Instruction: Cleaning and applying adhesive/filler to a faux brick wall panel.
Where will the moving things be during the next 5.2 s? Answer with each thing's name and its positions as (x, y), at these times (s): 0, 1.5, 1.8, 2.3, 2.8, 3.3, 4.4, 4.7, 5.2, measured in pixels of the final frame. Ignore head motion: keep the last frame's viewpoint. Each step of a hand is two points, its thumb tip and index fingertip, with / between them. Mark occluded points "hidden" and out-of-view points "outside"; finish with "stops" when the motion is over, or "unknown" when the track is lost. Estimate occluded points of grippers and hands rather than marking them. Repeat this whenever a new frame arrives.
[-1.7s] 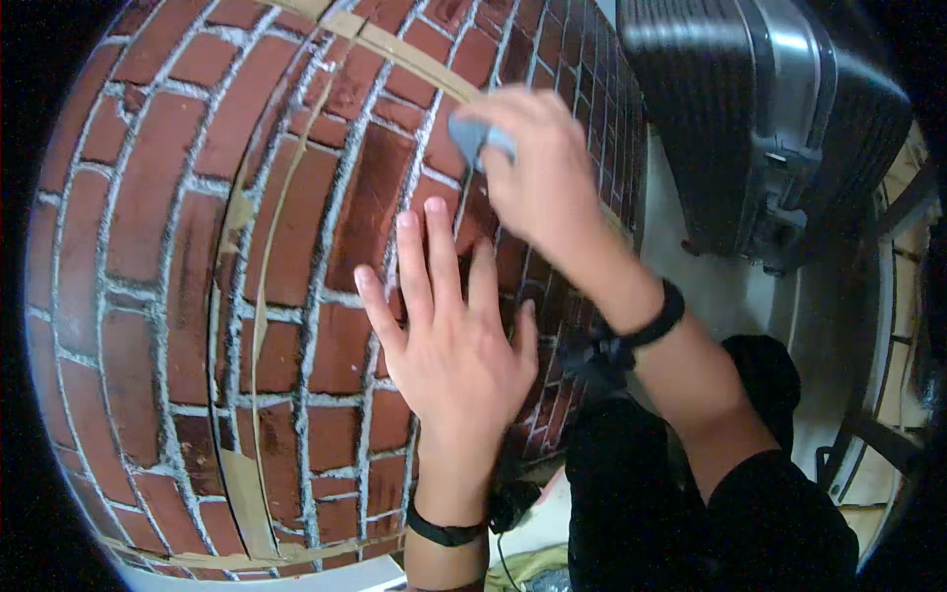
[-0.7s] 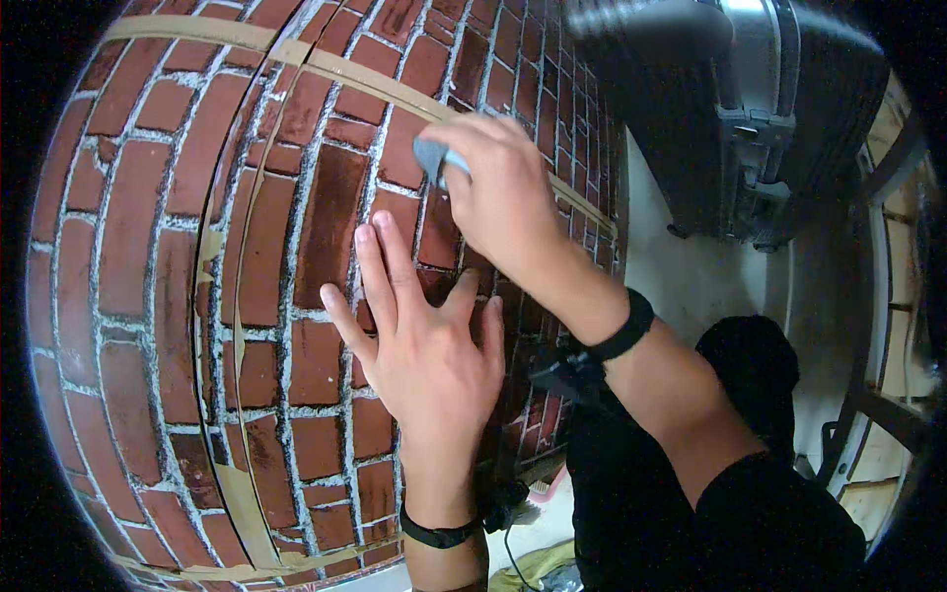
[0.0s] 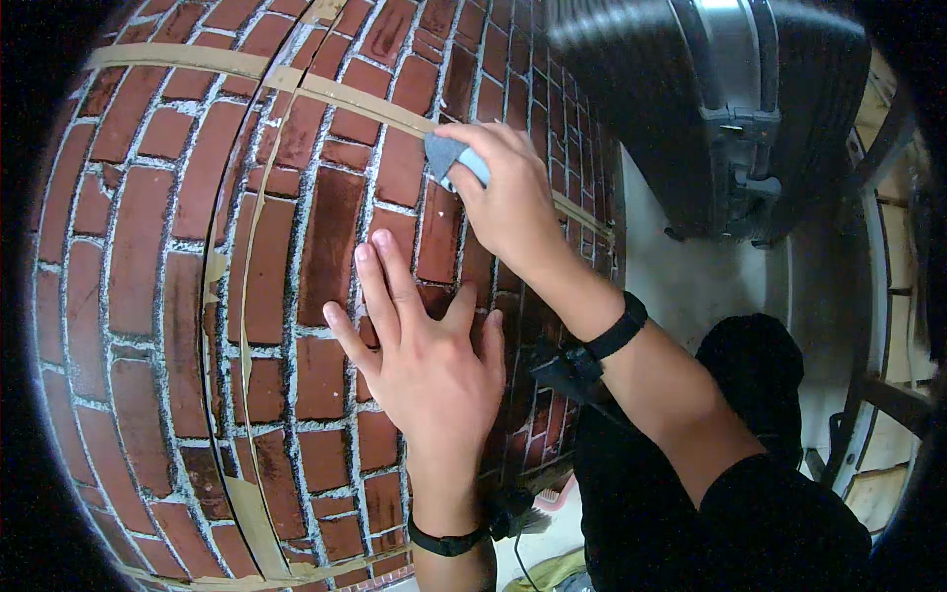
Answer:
small gray-blue cloth: (451, 158) (455, 158) (446, 183) (446, 151) (420, 180) (441, 211) (450, 199) (452, 178) (456, 183)
left hand: (487, 315)/(466, 291) (485, 319)/(460, 282) (481, 318)/(460, 284) (485, 316)/(461, 282) (480, 318)/(450, 259) (488, 319)/(452, 256) (496, 321)/(468, 262) (498, 320)/(466, 261) unknown
right hand: (455, 165)/(444, 135) (470, 173)/(452, 141) (468, 194)/(444, 158) (465, 176)/(441, 139) (433, 206)/(413, 169) (459, 222)/(446, 201) (458, 198)/(459, 185) (456, 183)/(456, 174) (468, 189)/(462, 185)

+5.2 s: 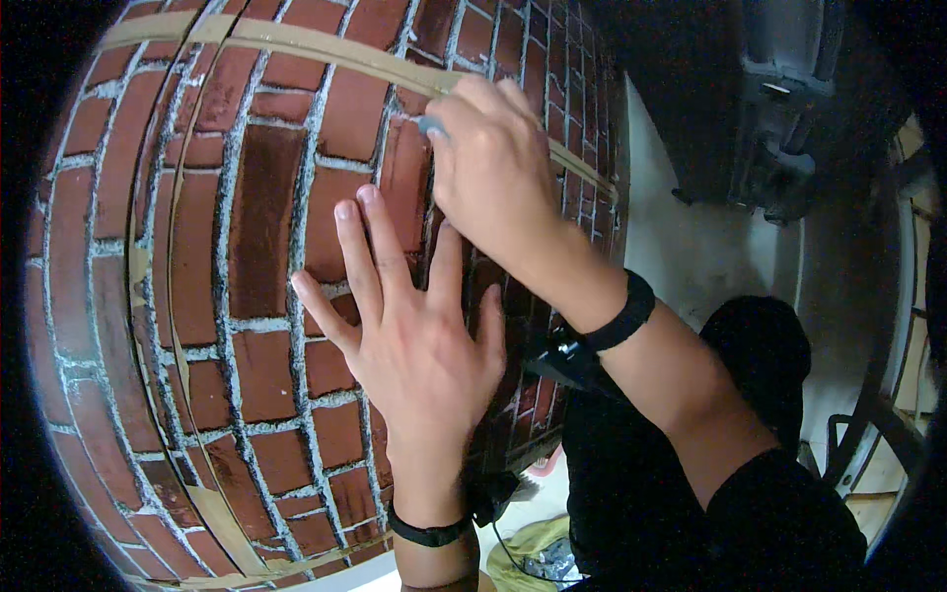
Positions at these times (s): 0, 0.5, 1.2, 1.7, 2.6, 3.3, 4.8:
small gray-blue cloth: (432, 127) (442, 150) (485, 220) (507, 169) (506, 158) (509, 163) (425, 170)
right hand: (446, 135)/(439, 129) (445, 148)/(438, 132) (475, 221)/(472, 198) (498, 169)/(496, 153) (497, 149)/(499, 147) (494, 163)/(499, 140) (436, 174)/(426, 154)

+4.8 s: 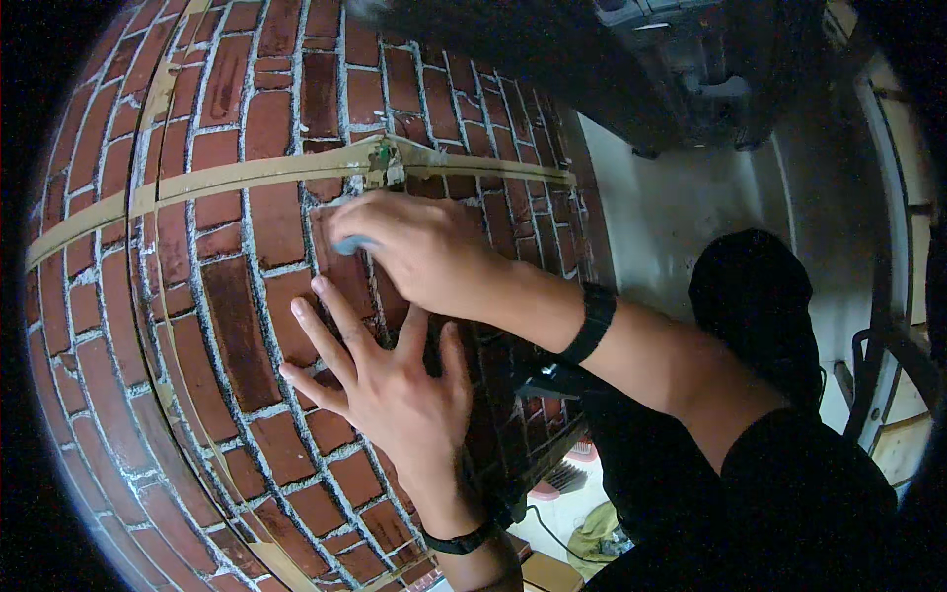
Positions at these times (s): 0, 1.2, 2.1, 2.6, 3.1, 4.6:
small gray-blue cloth: (355, 243) (357, 236) (408, 238) (327, 231) (407, 210) (386, 244)
left hand: (444, 328)/(415, 299) (432, 322)/(409, 294) (443, 350)/(434, 329) (456, 347)/(448, 363) (458, 346)/(452, 360) (448, 345)/(442, 359)
right hand: (366, 241)/(349, 231) (360, 247)/(345, 231) (403, 240)/(390, 228) (320, 242)/(297, 215) (435, 167)/(394, 140) (401, 264)/(373, 218)

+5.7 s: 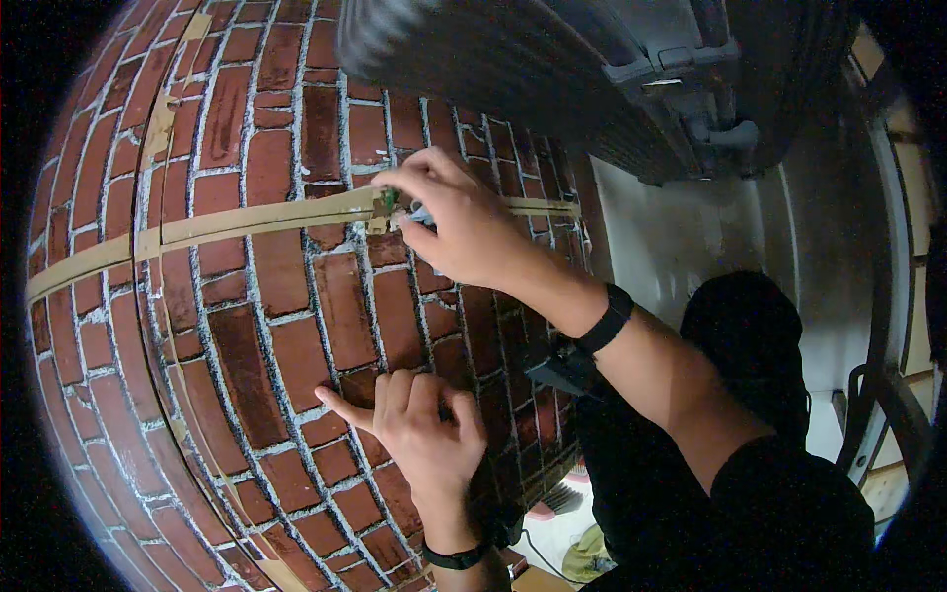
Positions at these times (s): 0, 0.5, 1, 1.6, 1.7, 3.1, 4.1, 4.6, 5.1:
small gray-blue cloth: (419, 218) (427, 239) (435, 262) (440, 211) (439, 209) (436, 237) (437, 208) (444, 208) (462, 216)
left hand: (447, 389)/(442, 402) (451, 386)/(446, 401) (447, 386)/(444, 399) (450, 384)/(442, 393) (452, 383)/(442, 391) (455, 384)/(442, 389) (455, 382)/(449, 380) (457, 384)/(449, 368) (460, 384)/(448, 367)
right hand: (402, 216)/(393, 191) (400, 283)/(389, 258) (401, 233)/(394, 206) (389, 198)/(377, 181) (391, 199)/(379, 181) (399, 213)/(392, 182) (387, 185)/(393, 180) (398, 197)/(393, 187) (418, 210)/(406, 201)

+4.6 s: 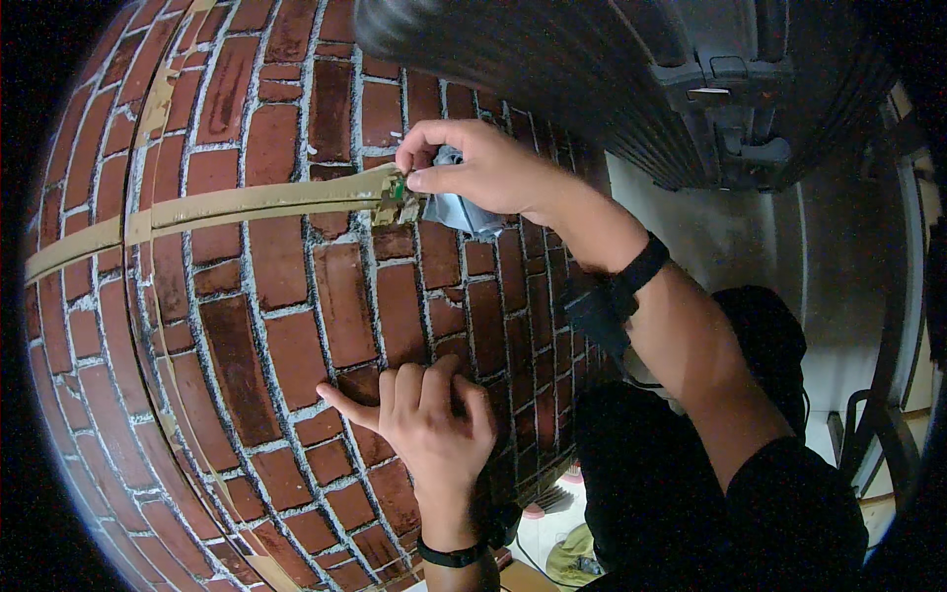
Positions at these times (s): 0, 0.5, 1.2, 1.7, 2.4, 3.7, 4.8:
small gray-blue cloth: (457, 200) (476, 210) (472, 197) (455, 204) (458, 191) (464, 246) (437, 219)
right hand: (409, 185)/(404, 175) (430, 201)/(418, 191) (419, 166)/(411, 161) (399, 177)/(404, 167) (397, 172)/(407, 172) (467, 265)/(465, 229) (459, 232)/(400, 215)

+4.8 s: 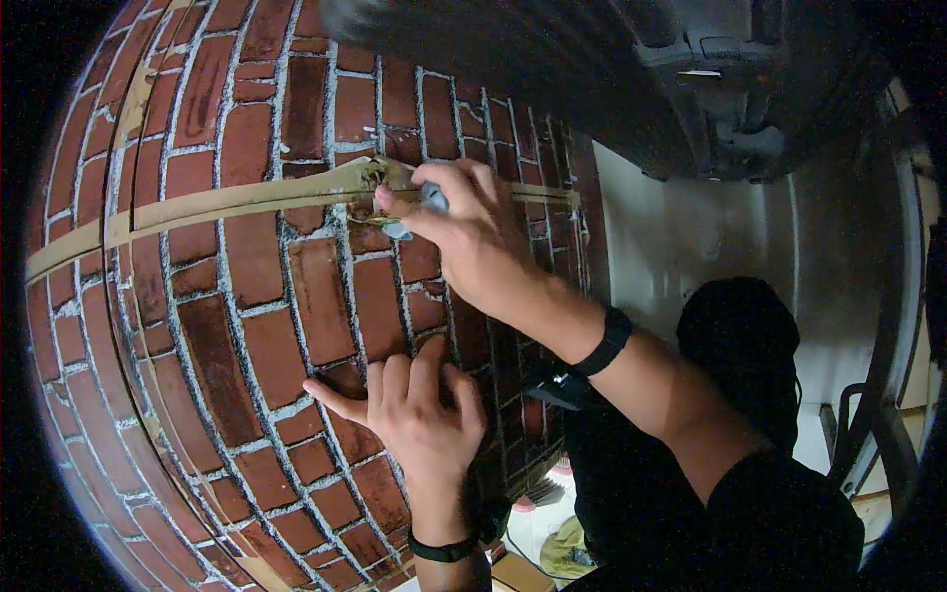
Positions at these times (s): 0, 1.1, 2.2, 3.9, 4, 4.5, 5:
small gray-blue cloth: (419, 209) (427, 181) (423, 179) (446, 199) (439, 202) (290, 192) (531, 253)
left hand: (448, 373)/(436, 343) (460, 369)/(443, 340) (504, 374)/(492, 377) (451, 554)/(444, 541) (449, 555)/(442, 542) (454, 553)/(449, 540) (460, 564)/(436, 545)
right hand: (441, 222)/(380, 205) (451, 192)/(380, 168) (433, 179)/(407, 145) (441, 197)/(395, 144) (447, 183)/(390, 132) (312, 216)/(288, 166) (535, 271)/(533, 235)

